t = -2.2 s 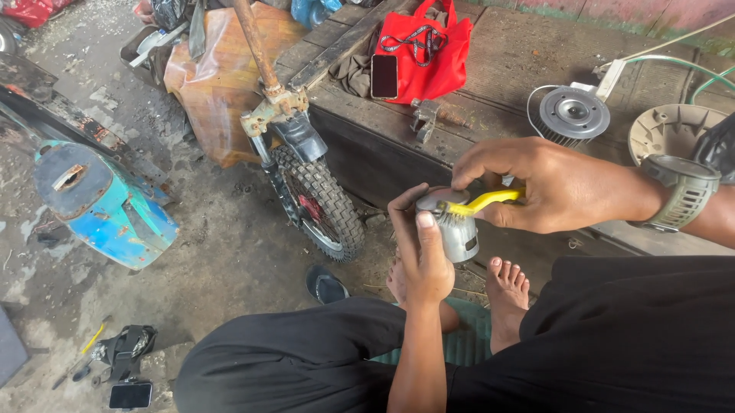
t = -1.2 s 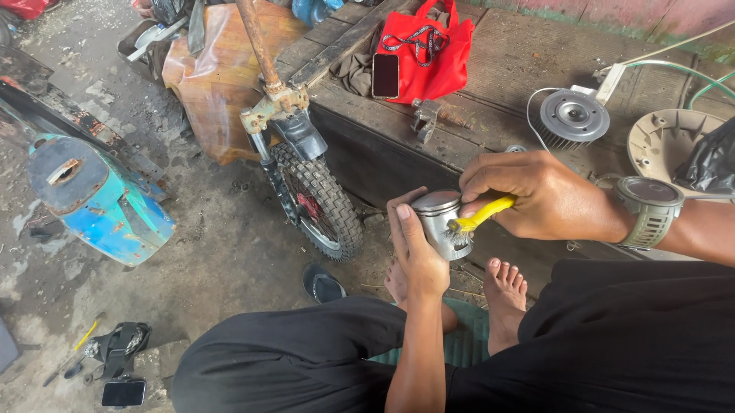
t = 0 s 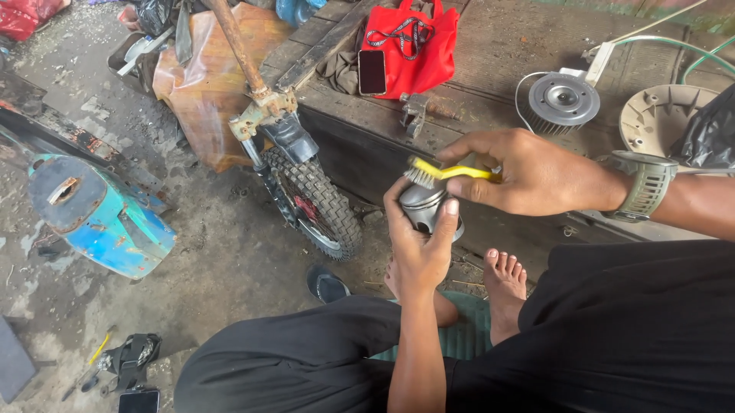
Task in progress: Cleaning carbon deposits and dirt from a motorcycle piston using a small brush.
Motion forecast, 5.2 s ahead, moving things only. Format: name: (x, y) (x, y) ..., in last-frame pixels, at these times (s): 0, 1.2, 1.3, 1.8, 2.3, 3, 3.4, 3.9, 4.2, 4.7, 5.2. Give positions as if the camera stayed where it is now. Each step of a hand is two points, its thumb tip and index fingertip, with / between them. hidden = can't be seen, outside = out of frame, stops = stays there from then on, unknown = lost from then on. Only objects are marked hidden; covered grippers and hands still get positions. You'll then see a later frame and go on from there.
silver metal piston: (430, 210) (415, 200) (414, 200) (409, 200) (416, 195) (447, 138) (467, 135) (465, 143) stops
small yellow-handled brush: (462, 172) (467, 151) (469, 157) (475, 178) (474, 175) (495, 113) (499, 111) (500, 112) (490, 135) (458, 153) (460, 184)
thin metal piston ring: hidden hidden hidden (493, 154) (495, 152) hidden hidden hidden (454, 164) (418, 178) (420, 185)
left hand: (451, 205)/(414, 180) (417, 191)/(398, 169) (415, 191)/(395, 170) (407, 188)/(387, 171) (412, 183)/(391, 169) (461, 138)/(424, 121) (476, 141)/(453, 115) (439, 153)/(433, 139) (475, 171)/(435, 139) (446, 192)/(403, 148) (442, 208)/(375, 154)
right hand: (454, 189)/(438, 158) (489, 156)/(492, 160) (491, 159)/(492, 163) (495, 181)/(490, 175) (496, 179)/(496, 172) (505, 133)/(503, 144) (503, 129)/(493, 124) (498, 136)/(478, 147) (486, 157)/(469, 178) (470, 156)/(463, 153) (471, 192)/(469, 187)

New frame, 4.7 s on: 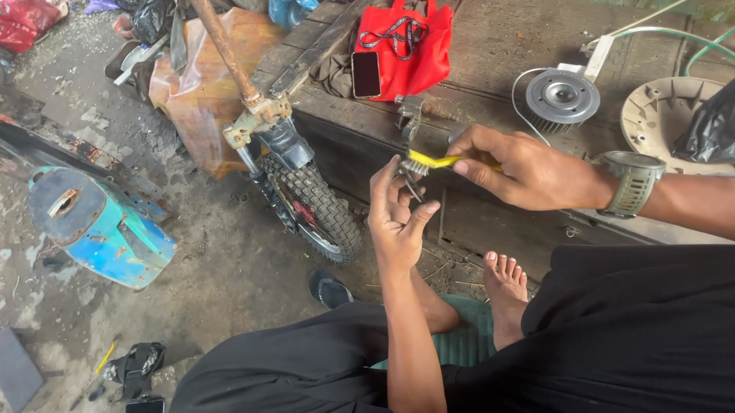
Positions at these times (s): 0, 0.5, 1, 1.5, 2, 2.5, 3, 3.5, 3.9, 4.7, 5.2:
small yellow-handled brush: (450, 162) (454, 193) (451, 191) (451, 196) (451, 195) (450, 184) (450, 188) (452, 197) (450, 186) (453, 186) (445, 177)
thin metal piston ring: (411, 187) (411, 196) (423, 200) (426, 200) (427, 201) (427, 198) (425, 201) (428, 202) (428, 202) (428, 200) (416, 189)
left hand: (439, 201)/(395, 157) (434, 220)/(364, 165) (442, 221)/(374, 165) (447, 220)/(375, 166) (449, 221)/(379, 167) (447, 221)/(414, 172) (447, 223)/(413, 176) (449, 224)/(415, 177) (450, 222)/(416, 178) (450, 220)/(421, 170) (434, 213)/(413, 159)
right hand: (462, 165)/(455, 162) (465, 201)/(463, 196) (466, 197)/(461, 189) (468, 199)/(459, 191) (470, 198)/(465, 193) (468, 183)/(470, 181) (469, 191)/(463, 182) (471, 198)/(471, 192) (470, 186)/(468, 180) (478, 184)/(478, 184) (469, 173)/(478, 170)

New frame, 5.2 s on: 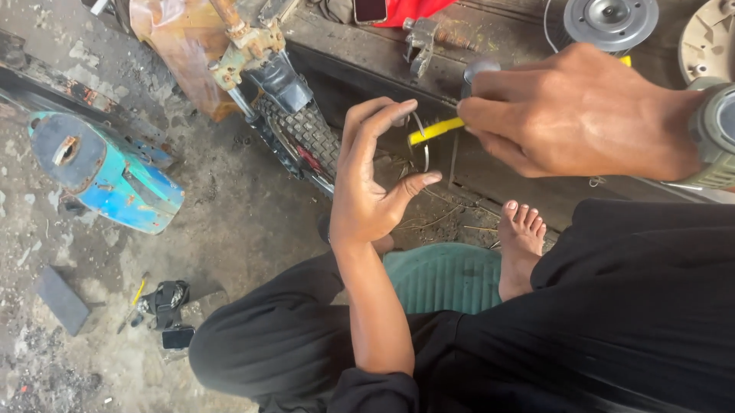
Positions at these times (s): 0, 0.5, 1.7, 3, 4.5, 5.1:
small yellow-handled brush: (452, 124) (471, 130) (456, 150) (446, 143) (438, 135) (437, 139)
thin metal piston ring: (417, 142) (434, 149) (422, 173) (414, 166) (421, 152) (423, 150)
left hand: (437, 172)/(413, 106) (461, 170)/(421, 117) (445, 194)/(413, 143) (441, 189)/(401, 135) (445, 176)/(416, 141) (445, 173)/(419, 142)
right hand: (482, 119)/(493, 115) (495, 124)/(499, 115) (477, 149)/(479, 149) (471, 139)/(461, 140) (457, 127)/(463, 131) (453, 129)/(469, 139)

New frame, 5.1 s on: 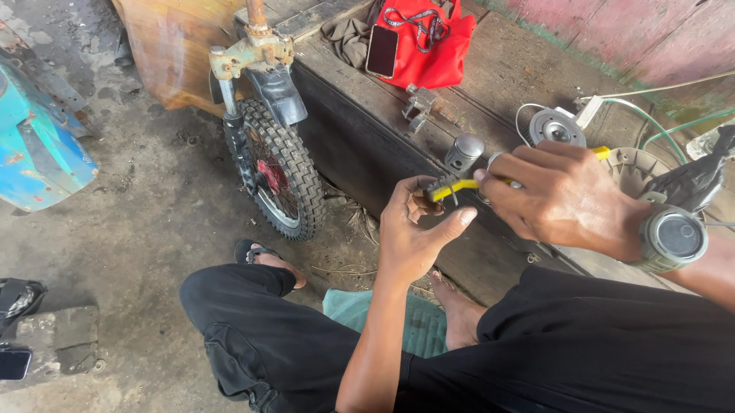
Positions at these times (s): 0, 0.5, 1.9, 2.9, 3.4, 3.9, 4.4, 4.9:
small yellow-handled brush: (470, 184) (472, 174) (458, 189) (466, 178) (461, 171) (467, 160) (467, 160) (473, 151)
thin metal piston ring: (446, 192) (436, 194) (432, 194) (426, 189) (428, 194) (424, 194) (423, 190) (421, 184)
left hand: (468, 215)/(437, 185) (459, 209)/(433, 188) (453, 199)/(430, 184) (437, 195)/(434, 185) (422, 192)/(440, 184) (417, 189)/(436, 185) (411, 189)/(435, 179) (387, 180)/(416, 164)
right hand: (487, 179)/(499, 191) (492, 170)/(499, 180) (477, 186)/(474, 190) (487, 181)/(490, 186) (483, 173)/(484, 180) (496, 156)/(498, 167) (485, 156)/(492, 167) (490, 150)/(493, 156)

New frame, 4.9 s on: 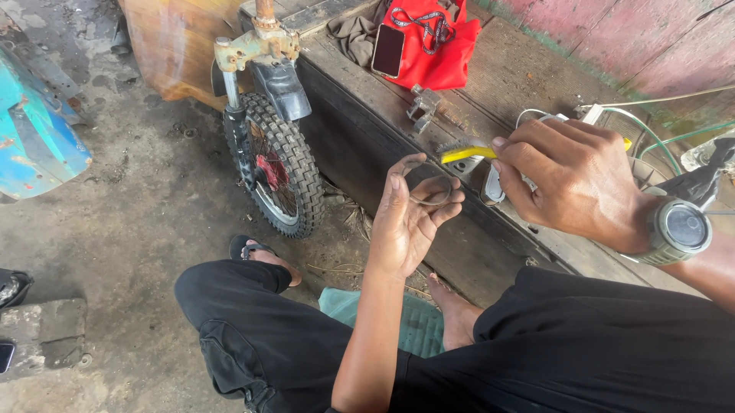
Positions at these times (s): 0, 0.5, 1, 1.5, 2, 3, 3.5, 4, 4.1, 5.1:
small yellow-handled brush: (483, 151) (480, 153) (485, 149) (484, 153) (463, 186) (463, 182) (478, 152) (458, 183) (467, 167) (467, 161)
thin metal piston ring: (428, 184) (423, 181) (424, 179) (418, 181) (431, 190) (442, 189) stops
left hand: (396, 178)/(424, 163) (389, 178)/(414, 155) (417, 194)/(405, 148) (438, 200)/(408, 146) (467, 211)/(424, 165) (470, 208)/(428, 167) stops
right hand: (501, 151)/(504, 157) (497, 155)/(496, 153) (503, 152)/(505, 153) (500, 154)/(499, 151) (474, 188)/(479, 183) (472, 182)/(481, 182) (493, 144)/(503, 153) (468, 183)/(475, 182) (480, 161)/(493, 177) (475, 158)/(489, 163)

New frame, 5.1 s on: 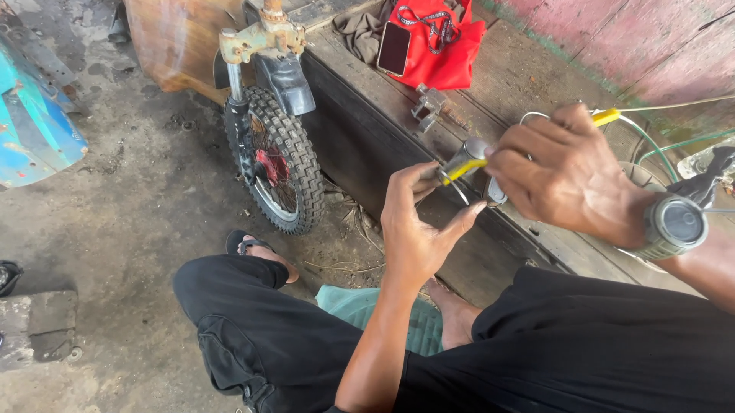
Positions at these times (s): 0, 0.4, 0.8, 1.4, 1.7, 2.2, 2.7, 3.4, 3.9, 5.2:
small yellow-handled brush: (479, 162) (479, 165) (471, 179) (470, 181) (469, 184) (468, 179) stops
thin metal piston ring: (454, 187) (452, 186) (455, 186) (454, 187) (451, 186) (446, 186) (445, 186) (442, 186) (438, 185) (448, 204)
left hand: (482, 206)/(436, 168) (480, 205)/(433, 168) (483, 208)/(439, 172) (481, 209)/(436, 173) (477, 208)/(435, 172) (473, 206)/(438, 171) (474, 210)/(430, 171) (467, 206)/(435, 174) (460, 203)/(438, 178) (433, 182)/(456, 192)
right hand: (487, 159)/(501, 164) (488, 163)/(500, 166) (479, 177)/(491, 177) (480, 179)/(491, 180) (480, 181)/(490, 186) (477, 178)/(489, 177) (480, 175)/(490, 170) (480, 179)/(489, 175) (478, 173)/(487, 169) (490, 171)/(490, 178)

